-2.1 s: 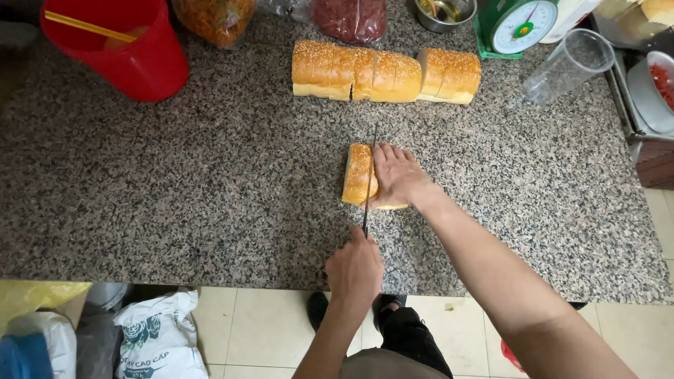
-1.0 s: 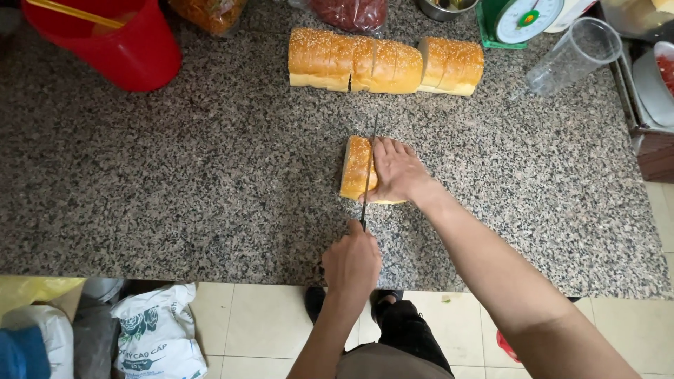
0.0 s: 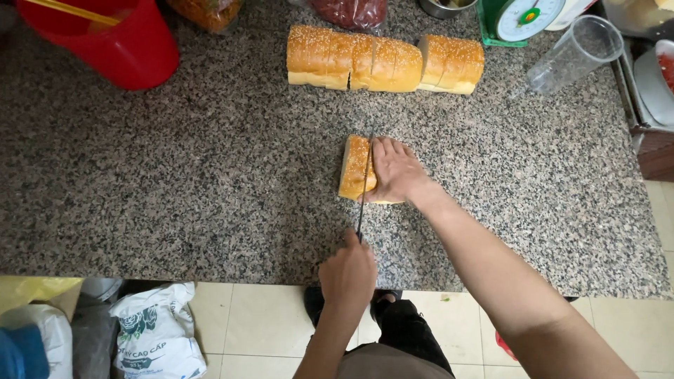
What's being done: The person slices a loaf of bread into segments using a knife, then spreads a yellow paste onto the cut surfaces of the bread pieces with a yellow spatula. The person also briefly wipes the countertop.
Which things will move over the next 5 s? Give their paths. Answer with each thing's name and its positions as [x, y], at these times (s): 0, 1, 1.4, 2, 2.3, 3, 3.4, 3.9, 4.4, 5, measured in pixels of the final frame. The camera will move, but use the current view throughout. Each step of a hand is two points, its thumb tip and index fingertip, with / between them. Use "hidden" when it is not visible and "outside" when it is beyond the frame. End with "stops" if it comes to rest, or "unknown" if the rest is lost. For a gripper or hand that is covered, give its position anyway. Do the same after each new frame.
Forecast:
long bread knife with black handle: [363, 198] [362, 198] [362, 197] [358, 217] [358, 214] [356, 202] [358, 203] [353, 230] [356, 214] [350, 247]
left hand: [363, 247]/[349, 235] [367, 233]/[359, 240] [363, 232]/[352, 225] [361, 254]/[347, 246] [362, 249]/[347, 241] [362, 227]/[349, 220] [364, 228]/[354, 232] [359, 273]/[343, 270] [359, 247]/[354, 255] [352, 293]/[341, 275]

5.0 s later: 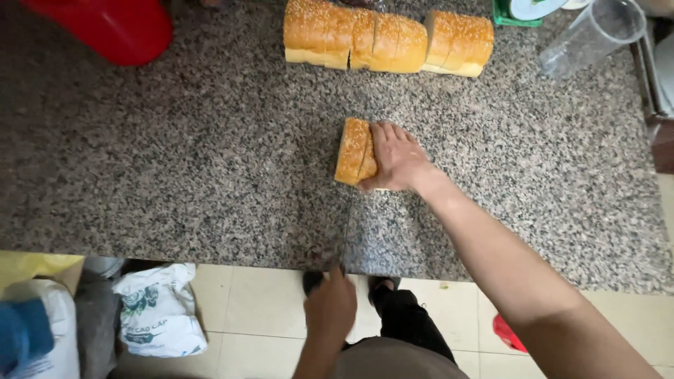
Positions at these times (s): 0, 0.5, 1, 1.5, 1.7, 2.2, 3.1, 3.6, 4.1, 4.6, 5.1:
long bread knife with black handle: [345, 234] [335, 281] [385, 163] [387, 166] [388, 164] [387, 168] [384, 178] [383, 179] [377, 207] [376, 199] [378, 194]
left hand: [346, 280]/[336, 261] [327, 333]/[312, 334] [383, 210]/[368, 204] [389, 213]/[372, 205] [390, 214]/[374, 206] [389, 214]/[372, 206] [387, 225]/[379, 231] [387, 223]/[378, 228] [381, 249]/[365, 241] [378, 233]/[370, 235] [381, 224]/[374, 231]
right hand: [362, 196]/[372, 122] [396, 203]/[418, 126] [406, 218]/[434, 155] [402, 217]/[431, 155] [398, 205]/[431, 145] [382, 196]/[392, 128] [384, 198]/[390, 126] [383, 199]/[391, 125] [383, 198]/[391, 124] [381, 198]/[390, 126] [381, 200]/[390, 130]

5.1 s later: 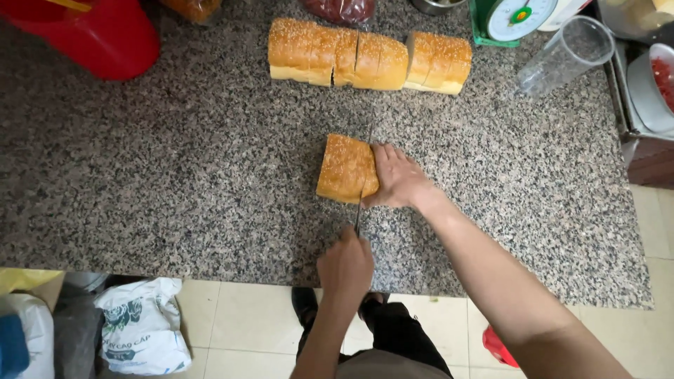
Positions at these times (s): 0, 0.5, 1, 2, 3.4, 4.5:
long bread knife with black handle: [360, 206] [357, 221] [356, 213] [353, 215] [328, 286] [428, 234]
sesame bread loaf end piece: [350, 169] [350, 170] [349, 168] [349, 169] [357, 169] [369, 172]
left hand: [363, 237]/[357, 243] [361, 260]/[346, 248] [359, 248]/[352, 255] [354, 253]/[349, 253] [310, 338]/[301, 343] [389, 139]/[375, 138]
right hand: [364, 212]/[372, 144] [363, 213]/[372, 144] [360, 212]/[372, 140] [361, 212]/[371, 142] [404, 174]/[438, 132] [386, 195]/[362, 201]

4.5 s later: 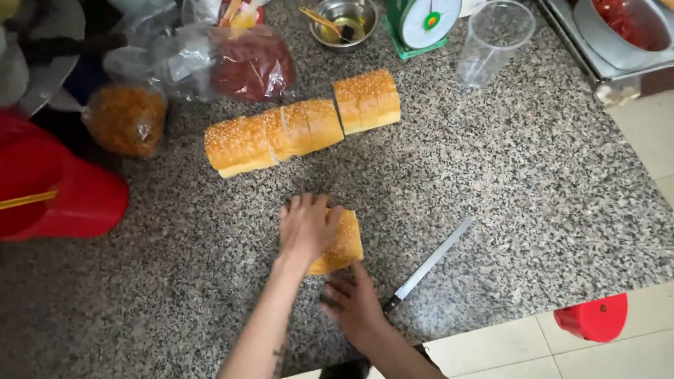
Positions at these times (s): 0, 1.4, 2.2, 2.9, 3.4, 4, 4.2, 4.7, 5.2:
sesame bread loaf end piece: [333, 242] [258, 242] [186, 231] [192, 201] [192, 191] stops
left hand: [338, 206]/[329, 204] [272, 220]/[263, 204] [200, 199]/[191, 196] [206, 177]/[199, 173] [187, 292]/[191, 276] [246, 334]/[244, 313] stops
right hand: [357, 258]/[341, 265] [277, 256]/[290, 256] [199, 232]/[222, 240] [192, 195]/[216, 214] [297, 251]/[282, 260] [464, 367]/[451, 347] [458, 367]/[458, 348] [425, 335]/[442, 327] [409, 323]/[433, 319]

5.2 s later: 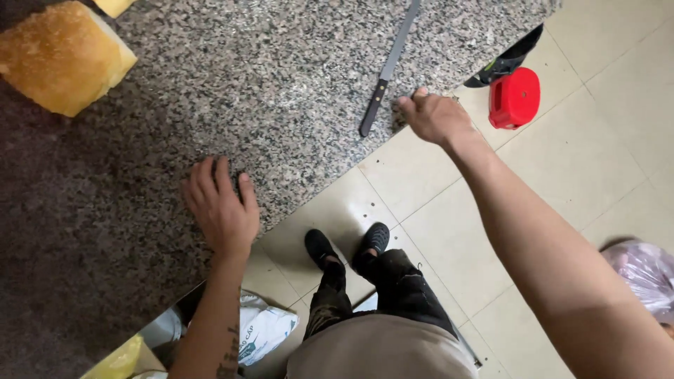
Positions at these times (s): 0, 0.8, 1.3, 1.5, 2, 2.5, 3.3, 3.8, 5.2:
long bread knife with black handle: [393, 58] [393, 58] [393, 58] [393, 58] [393, 58] [393, 58] [393, 58] [393, 58] [364, 66]
left hand: [240, 173]/[223, 158] [239, 174]/[224, 158] [245, 173]/[225, 158] [247, 173]/[225, 158] [247, 173]/[226, 160] [258, 171]/[235, 158] [255, 172]/[231, 160] [250, 176]/[224, 160] [358, 108]/[357, 101]
right hand: [402, 96]/[418, 95] [396, 116]/[421, 96] [394, 119]/[424, 101] [392, 120]/[423, 103] [401, 114]/[422, 112] [416, 110]/[417, 106] [415, 116]/[419, 103] [406, 110]/[417, 105] outside

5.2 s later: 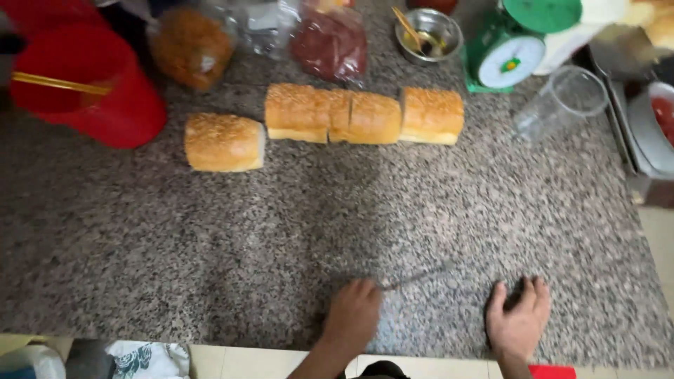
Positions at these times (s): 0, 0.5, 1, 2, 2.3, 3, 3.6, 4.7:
long bread knife with black handle: [398, 284] hidden hidden hidden [407, 260] [352, 230] hidden outside
left hand: [371, 311]/[373, 306] [213, 296]/[207, 294] [270, 269]/[275, 264] [247, 317]/[240, 314] [390, 293]/[394, 294] [342, 274]/[336, 265] [423, 297]/[430, 288] [666, 340]/[655, 333]
right hand: [502, 288]/[529, 278] [500, 284]/[529, 277] [502, 287]/[530, 277] [507, 283]/[532, 278] [505, 290]/[534, 280] [576, 303]/[596, 272] [595, 307]/[598, 272] outside

